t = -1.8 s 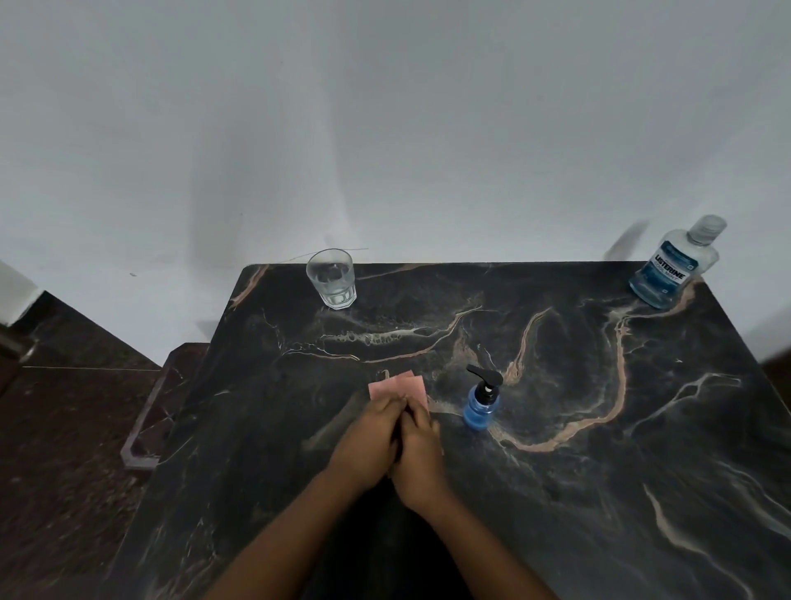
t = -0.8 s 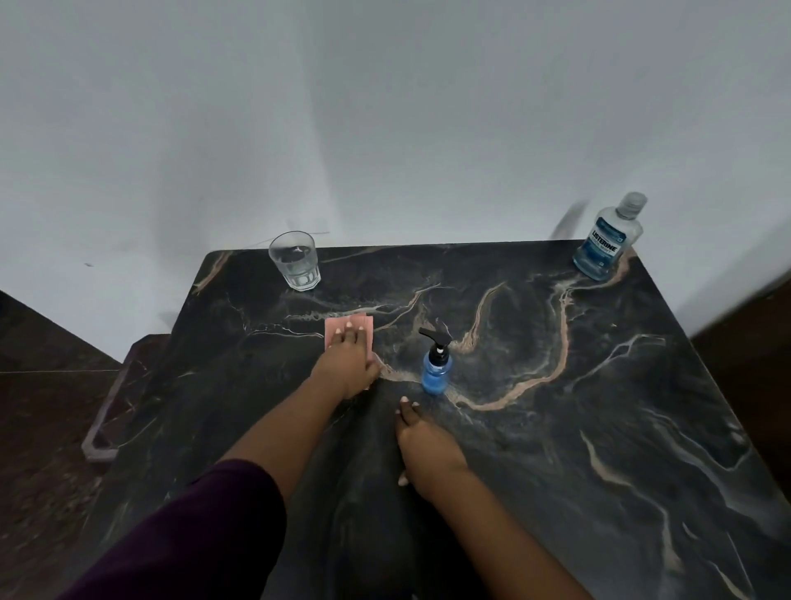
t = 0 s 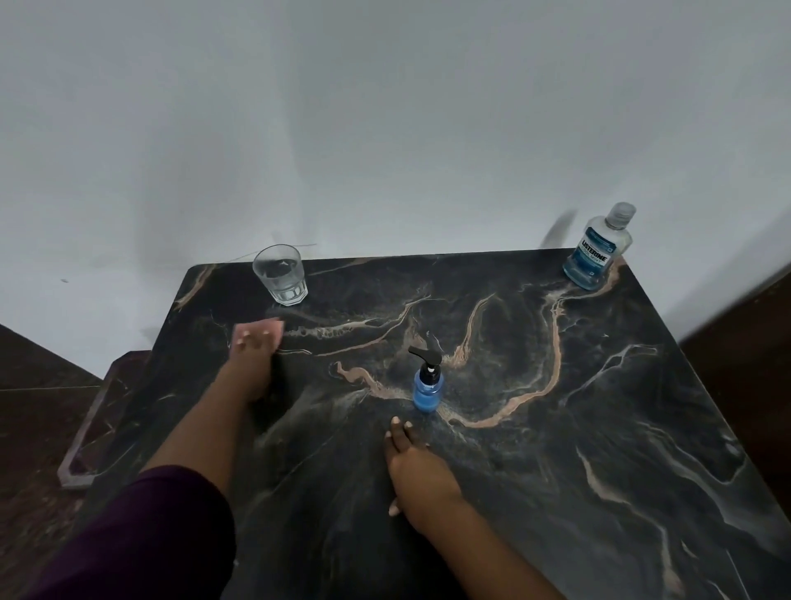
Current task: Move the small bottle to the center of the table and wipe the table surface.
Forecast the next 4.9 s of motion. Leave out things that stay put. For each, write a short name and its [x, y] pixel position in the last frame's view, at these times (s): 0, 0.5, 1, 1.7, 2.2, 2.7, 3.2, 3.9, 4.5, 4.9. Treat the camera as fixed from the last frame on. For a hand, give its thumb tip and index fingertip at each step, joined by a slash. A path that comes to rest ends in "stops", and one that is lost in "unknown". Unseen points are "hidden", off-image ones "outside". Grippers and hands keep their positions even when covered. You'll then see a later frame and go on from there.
pink cloth: [256, 338] [313, 322] [341, 339] [368, 360] [170, 399] [300, 353] [336, 444] [289, 385] [275, 497] [247, 373]
left hand: [258, 366]/[263, 324] [312, 349]/[319, 308] [330, 368]/[346, 329] [362, 390]/[376, 346] [165, 444]/[180, 388] [304, 387]/[311, 342] [343, 503]/[352, 433] [285, 428]/[300, 375] [285, 533]/[297, 478] [236, 413]/[260, 364]

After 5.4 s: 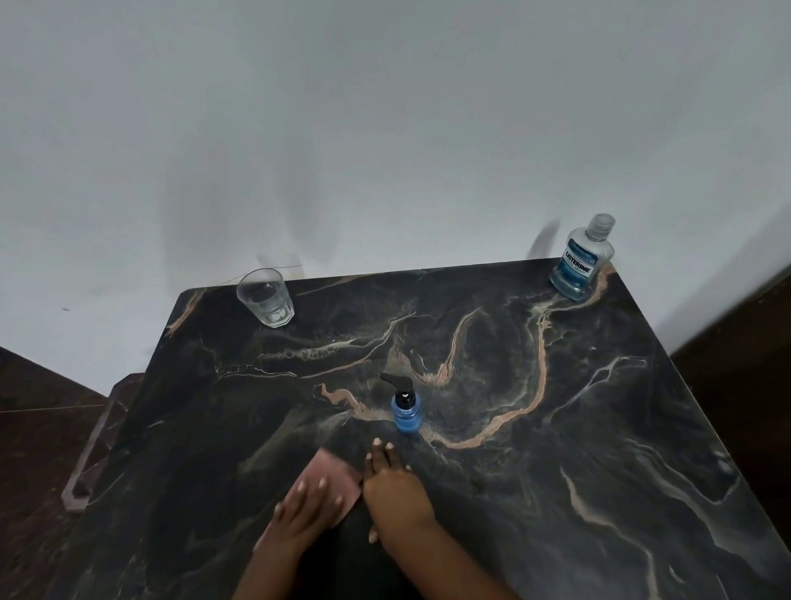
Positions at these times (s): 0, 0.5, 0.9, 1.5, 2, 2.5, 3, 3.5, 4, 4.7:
pink cloth: [321, 490] [201, 412] [327, 407] [329, 360] [322, 368] [334, 350] [346, 410] [358, 364] [318, 515] [200, 443]
left hand: [316, 509]/[333, 462] [187, 458]/[214, 403] [306, 449]/[332, 398] [320, 392]/[342, 354] [295, 401]/[332, 361] [308, 381]/[344, 340] [326, 444]/[359, 404] [341, 398]/[371, 359] [342, 580]/[366, 555] [182, 494]/[205, 431]
right hand: [384, 525]/[371, 442] [386, 522]/[372, 445] [389, 507]/[375, 444] [388, 525]/[373, 443] [388, 506]/[373, 440] [385, 530]/[372, 441] [387, 493]/[373, 439] [381, 526]/[370, 451] [345, 485]/[333, 456] [292, 551]/[260, 532]

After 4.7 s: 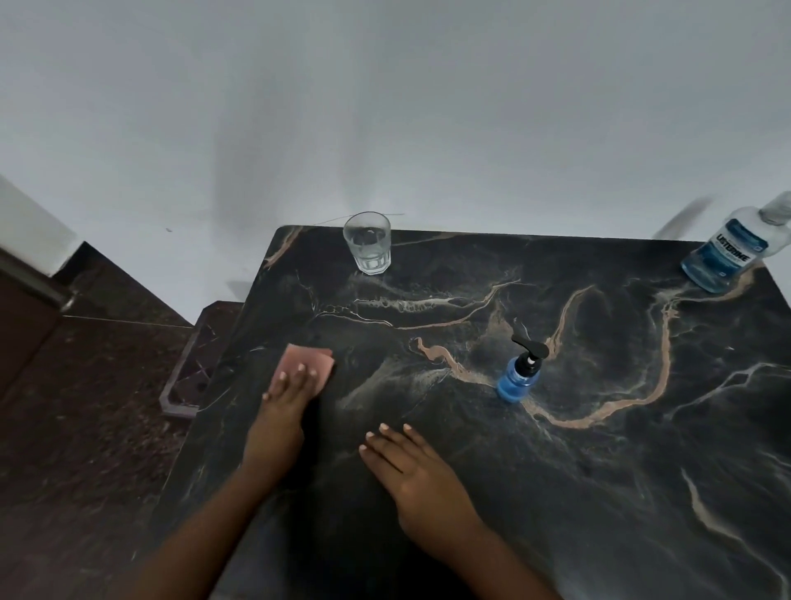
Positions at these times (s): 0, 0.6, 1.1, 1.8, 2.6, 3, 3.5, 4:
pink cloth: [300, 374] [263, 419] [381, 510] [258, 433] [432, 396] [427, 375] [416, 368] [422, 372]
left hand: [282, 417]/[305, 363] [246, 472]/[256, 418] [383, 545]/[403, 521] [256, 483]/[268, 417] [443, 417]/[441, 372] [433, 405]/[436, 358] [478, 397]/[423, 351] [433, 386]/[418, 376]
right hand: [399, 492]/[364, 468] [409, 484]/[387, 453] [410, 474]/[386, 447] [444, 502]/[423, 478] [500, 483]/[477, 454] [517, 479]/[496, 445] [542, 517]/[531, 444] [563, 453]/[563, 441]

